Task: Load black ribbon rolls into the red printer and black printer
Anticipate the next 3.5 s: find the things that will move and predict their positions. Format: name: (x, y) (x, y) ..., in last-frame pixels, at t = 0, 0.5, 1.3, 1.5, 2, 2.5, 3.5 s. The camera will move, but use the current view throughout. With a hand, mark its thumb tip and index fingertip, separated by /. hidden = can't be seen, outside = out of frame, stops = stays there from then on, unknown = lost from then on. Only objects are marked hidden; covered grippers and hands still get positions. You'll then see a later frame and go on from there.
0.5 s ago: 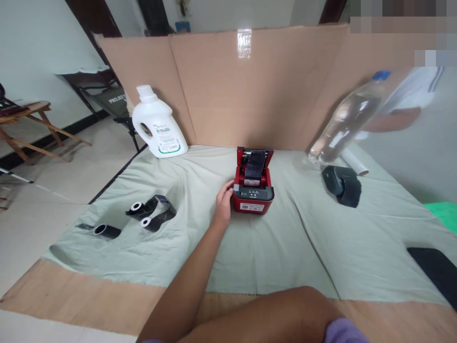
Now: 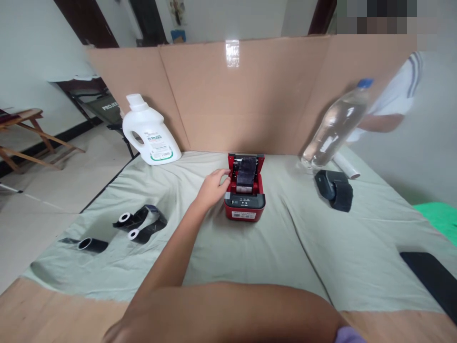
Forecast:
black ribbon roll with white core: (245, 182) (246, 188) (134, 174) (134, 186) (125, 189) stops
black ribbon roll with white core: (141, 234) (141, 234) (141, 234) (141, 234) (141, 234) (152, 208) (243, 190)
left hand: (230, 180)/(234, 174) (243, 189)/(251, 187) (137, 175)/(133, 174) (135, 188)/(128, 187) (117, 221)/(122, 214) (152, 219)/(148, 216) (252, 209)/(247, 192)

